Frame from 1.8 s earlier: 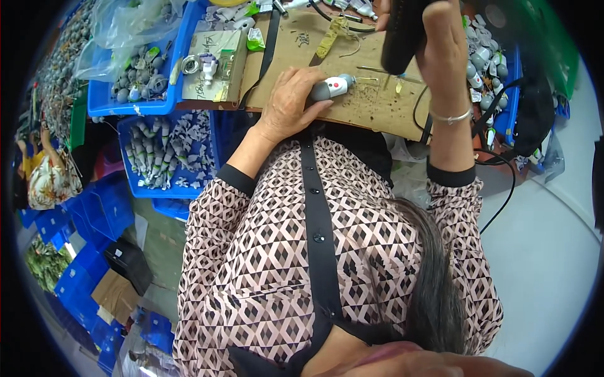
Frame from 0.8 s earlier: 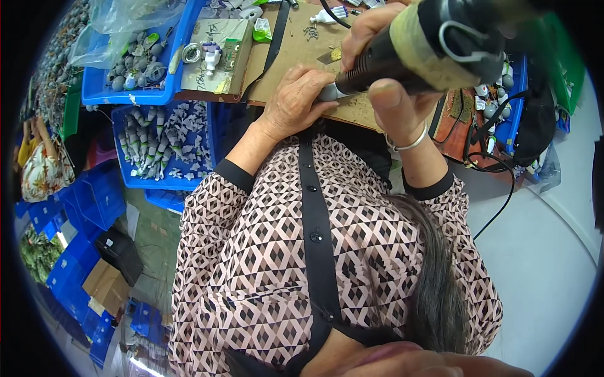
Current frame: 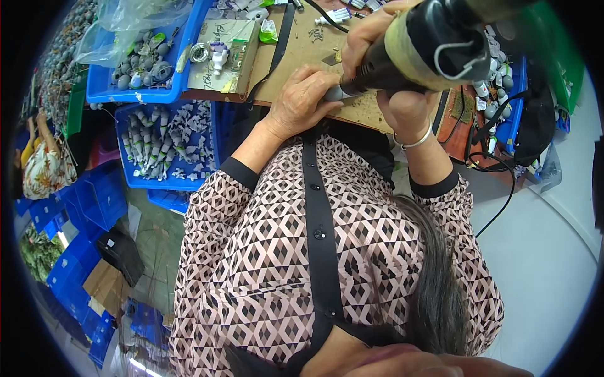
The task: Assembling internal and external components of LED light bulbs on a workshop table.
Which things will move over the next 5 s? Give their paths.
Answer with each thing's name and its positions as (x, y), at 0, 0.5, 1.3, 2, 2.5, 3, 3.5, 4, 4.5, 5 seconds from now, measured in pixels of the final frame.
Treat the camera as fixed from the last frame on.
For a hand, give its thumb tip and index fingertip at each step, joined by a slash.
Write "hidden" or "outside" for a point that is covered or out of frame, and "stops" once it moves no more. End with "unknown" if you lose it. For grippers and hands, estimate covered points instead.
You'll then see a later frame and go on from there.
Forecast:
black electric screwdriver: (415, 49) (418, 48) (417, 36) (413, 31) stops
white and gray bulb assembly: (338, 92) (338, 93) (317, 51) (320, 58) (273, 56) (300, 91) (280, 92) (257, 81) stops
left hand: (336, 101)/(340, 79) (336, 103)/(339, 79) (307, 65)/(304, 44) (301, 52)/(331, 55) (278, 65)/(266, 42) (305, 103)/(299, 82) (288, 101)/(273, 87) (266, 92)/(249, 78) stops
right hand: (376, 58)/(353, 31) (374, 89)/(388, 11) (383, 24)/(393, 5) (321, 30)/(316, 34) (320, 50)/(301, 49) (292, 35)/(288, 37) (266, 46)/(268, 52) (267, 41)/(264, 48) (261, 48)/(264, 49) (266, 47)/(272, 48)

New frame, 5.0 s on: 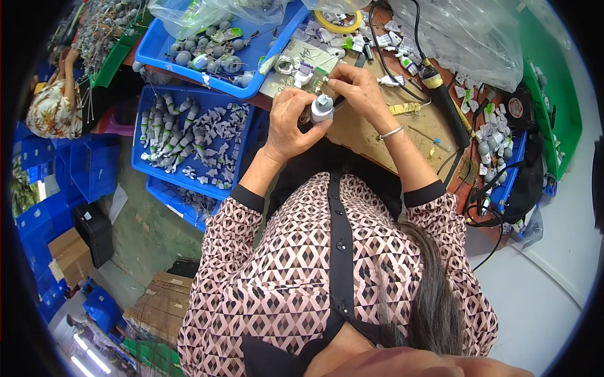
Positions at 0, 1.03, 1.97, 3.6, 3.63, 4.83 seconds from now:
white and gray bulb assembly: (322, 108) (332, 105) (324, 86) (457, 53) (481, 54) hidden
left hand: (325, 120)/(318, 101) (340, 120)/(328, 98) (330, 101)/(317, 79) (354, 111)/(354, 85) (352, 112)/(356, 91) (359, 119)/(362, 107)
right hand: (330, 82)/(332, 85) (336, 80)/(342, 81) (364, 73)/(355, 65) (447, 65)/(450, 50) (473, 62)/(476, 50) (496, 53)/(500, 43)

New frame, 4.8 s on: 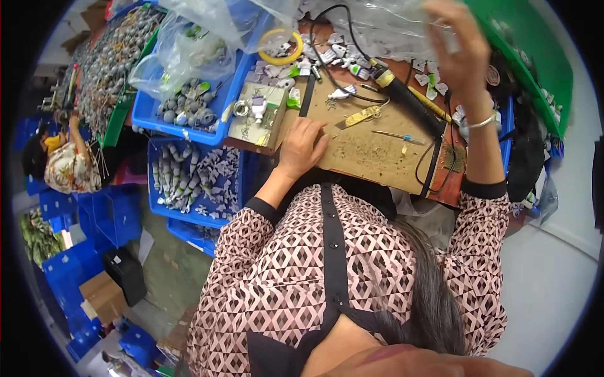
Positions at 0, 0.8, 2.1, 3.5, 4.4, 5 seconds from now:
gray bulb body with thin stem: hidden hidden (310, 133) (330, 132) (341, 118) (341, 118)
small gray bulb part with wires: hidden hidden hidden (339, 83) (370, 130) (373, 139)
green and white plastic shell: hidden hidden hidden (355, 68) (386, 135) hidden
left hand: (326, 135)/(325, 124) (338, 142)/(337, 131) (314, 109)/(319, 101) (325, 108)/(325, 110) (360, 159)/(363, 147) (352, 153)/(358, 149)
right hand: (427, 26)/(426, 12) (223, 93)/(221, 90) (302, 99)/(290, 86) (348, 56)/(338, 57) (403, 125)/(386, 121) (388, 136)/(387, 130)

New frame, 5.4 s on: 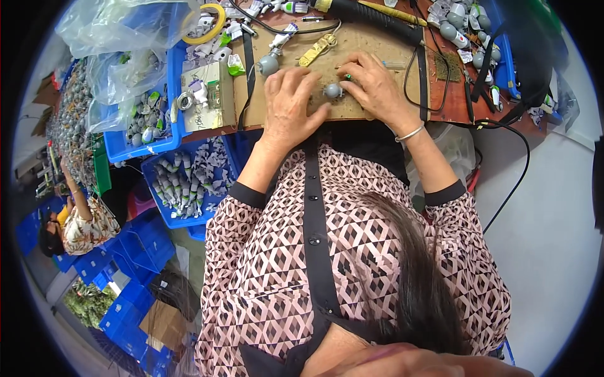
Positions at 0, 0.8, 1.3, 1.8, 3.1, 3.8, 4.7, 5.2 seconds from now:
gray bulb body with thin stem: (269, 65) (269, 65) (269, 65) (259, 63) (253, 90) (267, 98) (263, 102) (266, 104)
small gray bulb part with wires: (332, 91) (326, 98) (305, 92) (304, 95) (276, 75) stops
left hand: (321, 103)/(320, 78) (328, 107)/(320, 94) (307, 101)/(299, 90) (302, 103)/(295, 90) (270, 85)/(266, 74) (290, 91)/(285, 83) (291, 89)/(288, 87) (294, 91)/(291, 88)
right hand: (349, 82)/(343, 71) (348, 81)/(347, 74) (350, 67)/(346, 57) (277, 61)/(257, 50) (310, 88)/(315, 76) (296, 79)/(302, 79) (296, 80)/(301, 78) (296, 85)/(299, 82)

